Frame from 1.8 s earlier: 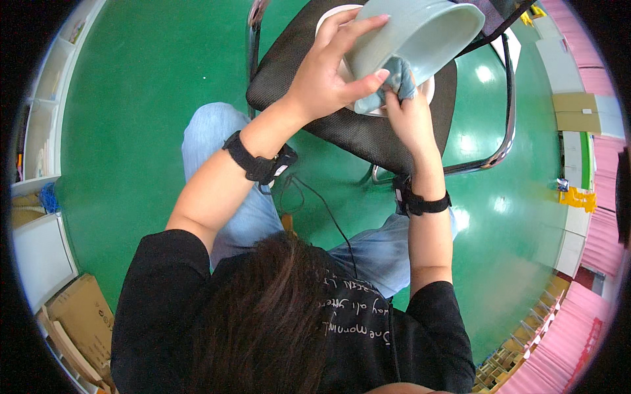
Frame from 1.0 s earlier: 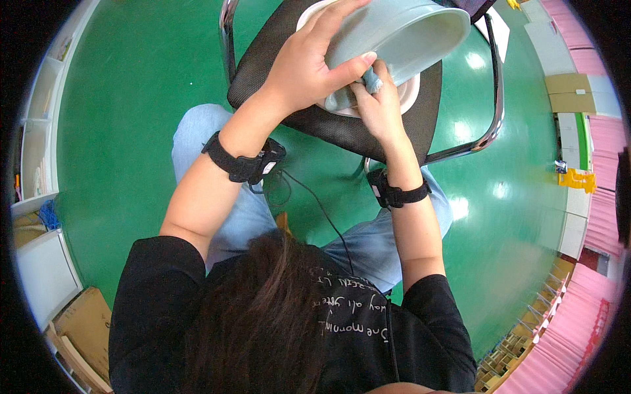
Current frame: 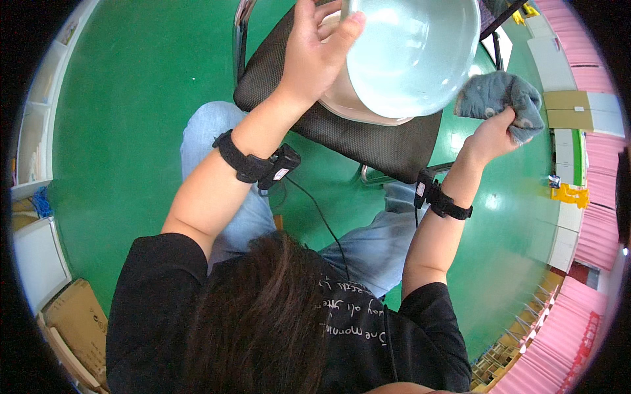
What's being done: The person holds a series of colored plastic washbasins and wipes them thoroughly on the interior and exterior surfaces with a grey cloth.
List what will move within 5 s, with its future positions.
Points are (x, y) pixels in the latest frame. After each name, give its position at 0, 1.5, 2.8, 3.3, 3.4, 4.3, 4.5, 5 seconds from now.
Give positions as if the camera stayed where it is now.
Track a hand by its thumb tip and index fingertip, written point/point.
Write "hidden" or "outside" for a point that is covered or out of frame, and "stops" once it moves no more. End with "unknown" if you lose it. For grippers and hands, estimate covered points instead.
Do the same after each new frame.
light blue plastic washbasin: (411, 47) (413, 2) (453, 81) (437, 143) (430, 166) (457, 82) (452, 68) (390, 31)
grey-blue cloth: (501, 100) (435, 71) (559, 157) hidden hidden hidden (438, 141) (426, 116)
left hand: (359, 22)/outside outside/(369, 1) (367, 79)/(390, 71) (355, 106)/(373, 106) (354, 110)/(367, 113) (376, 67)/(391, 78) (376, 64)/(379, 63) (394, 78)/(409, 50)
right hand: (513, 106)/(522, 99) (404, 95)/(440, 75) (534, 143)/(542, 132) (512, 131)/(509, 112) (501, 126)/(497, 108) (450, 98)/(436, 85) (445, 105)/(430, 94) (435, 103)/(420, 92)

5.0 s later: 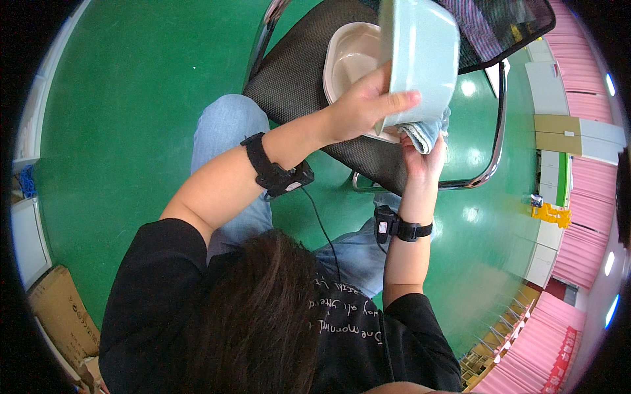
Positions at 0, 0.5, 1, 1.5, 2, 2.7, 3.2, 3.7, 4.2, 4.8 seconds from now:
light blue plastic washbasin: (418, 57) (410, 56) (406, 63) (416, 78) (403, 80) (416, 116) (408, 96) (475, 53) (473, 66) (456, 75)
grey-blue cloth: (426, 132) (453, 126) (435, 137) (476, 124) (443, 135) (496, 131) (425, 170) (507, 179) (520, 205) (516, 202)
left hand: (417, 103)/(430, 76) (413, 97)/(424, 83) (381, 73)/(406, 64) (371, 78)/(395, 77) (356, 62)/(386, 55) (375, 90)/(410, 84) (358, 65)/(392, 59) (457, 31)/(462, 32) (433, 69)/(443, 70) (408, 75)/(425, 63)
right hand: (436, 121)/(423, 109) (446, 125)/(455, 116) (409, 132)/(447, 138) (469, 123)/(479, 118) (426, 140)/(454, 125) (482, 139)/(501, 130) (418, 171)/(435, 158) (508, 189)/(518, 186) (524, 215)/(533, 214) (522, 211)/(529, 208)

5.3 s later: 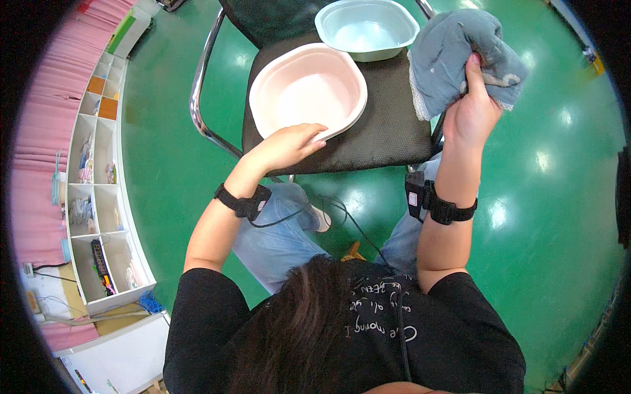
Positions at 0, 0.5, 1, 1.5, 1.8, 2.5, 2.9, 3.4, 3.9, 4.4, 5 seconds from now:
grey-blue cloth: (463, 59) (439, 55) (428, 60) (346, 64) (356, 64) (316, 85) (374, 58) (377, 51) (314, 110) (347, 62) (404, 52)
pale pink plastic washbasin: (308, 93) (283, 89) (267, 71) (261, 78) (272, 76) (261, 66) (321, 91) (323, 108) (316, 76) (316, 114) (282, 92)
left hand: (323, 150)/(326, 131) (308, 129)/(306, 116) (246, 78)/(254, 71) (210, 92)/(224, 68) (218, 102)/(233, 71) (209, 89)/(222, 64) (268, 104)/(281, 79) (292, 108)/(311, 98) (254, 69)/(299, 60) (281, 89)/(310, 92) (222, 114)/(239, 92)
right hand: (474, 55)/(487, 42) (445, 47)/(459, 34) (434, 49)/(448, 36) (337, 79)/(364, 39) (356, 85)/(372, 39) (313, 105)/(324, 64) (372, 73)/(389, 39) (375, 67)/(382, 39) (310, 146)/(313, 122) (349, 86)/(350, 54) (391, 56)/(387, 54)

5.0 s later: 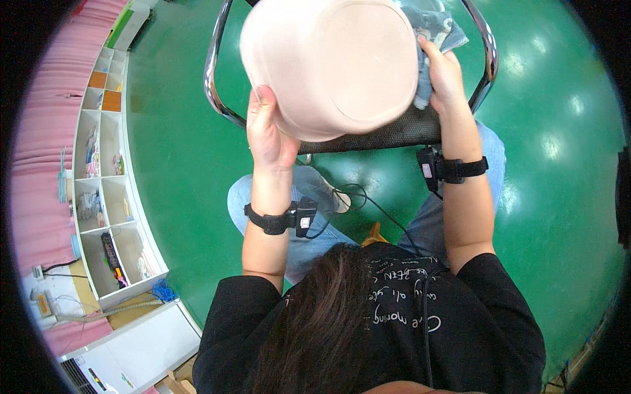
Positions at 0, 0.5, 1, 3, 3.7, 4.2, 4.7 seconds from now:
grey-blue cloth: (434, 34) (443, 34) (408, 48) (442, 41) (391, 55) (370, 75) (354, 97)
pale pink plastic washbasin: (330, 64) (331, 36) (326, 18) (346, 69) (391, 91) (393, 80) (378, 75)
left hand: (265, 85)/(279, 65) (276, 49)/(282, 26) (317, 16)/outside (283, 76)/(298, 71) (349, 101)/(339, 62) (356, 109)/(338, 43) (350, 102)/(328, 35)
right hand: (422, 38)/(416, 35) (431, 29)/(424, 22) (388, 47)/(398, 28) (418, 52)/(429, 36) (382, 60)/(391, 43) (355, 95)/(352, 70) (360, 108)/(349, 92)

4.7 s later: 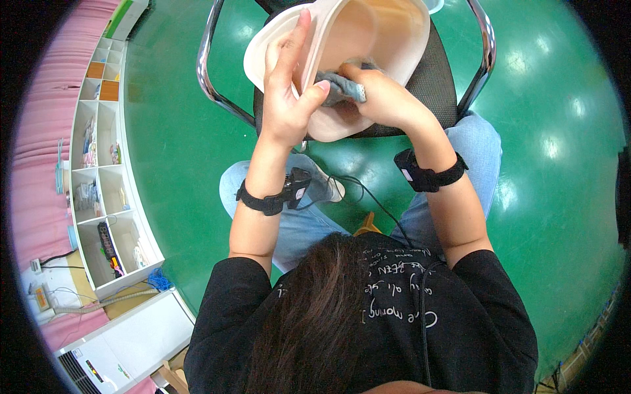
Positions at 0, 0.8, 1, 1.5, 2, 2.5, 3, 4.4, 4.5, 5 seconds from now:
grey-blue cloth: (341, 85) (392, 34) (380, 43) (349, 67) (430, 45) (471, 56) (478, 54) (431, 56) stops
pale pink plastic washbasin: (361, 59) (363, 73) (352, 69) (319, 54) outside outside outside outside stops
pale pink plastic washbasin: (266, 51) (266, 51) (266, 51) (266, 51) (266, 51) (266, 51) (266, 51) (258, 82) (251, 85) (238, 98)
left hand: (328, 89)/(306, 17) (332, 91)/(314, 25) (331, 93)/(297, 10) (295, 63)/(235, 4) outside outside outside (265, 79)/(254, 83) (261, 78)/(252, 81) (251, 71)/(247, 72)
right hand: (348, 96)/(336, 79) (401, 51)/(400, 26) (388, 62)/(385, 34) (347, 85)/(340, 55) (420, 46)/(425, 24) (469, 54)/(477, 40) (475, 51)/(483, 38) (433, 47)/(437, 33) stops

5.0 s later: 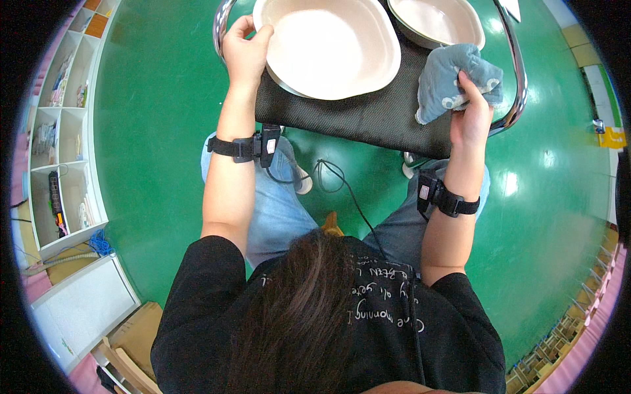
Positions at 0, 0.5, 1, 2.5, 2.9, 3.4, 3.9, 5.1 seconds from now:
grey-blue cloth: (457, 79) (445, 58) (490, 73) (413, 58) (383, 78) (360, 70) (436, 55) (420, 59)
pale pink plastic washbasin: (327, 41) (356, 48) (448, 61) (415, 54) (400, 38) (388, 36) (402, 57) (416, 64)
left hand: (270, 29)/(265, 29) (301, 32)/outside (385, 103)/(421, 45) (367, 81)/outside (368, 79)/outside (360, 70)/outside (355, 71)/(347, 2) (372, 86)/(381, 17)
right hand: (462, 73)/(468, 63) (443, 55)/(457, 42) (460, 52)/(480, 43) (409, 72)/(421, 52) (355, 87)/(360, 62) (361, 90)/(365, 64) (428, 60)/(449, 49) (416, 75)/(431, 52)

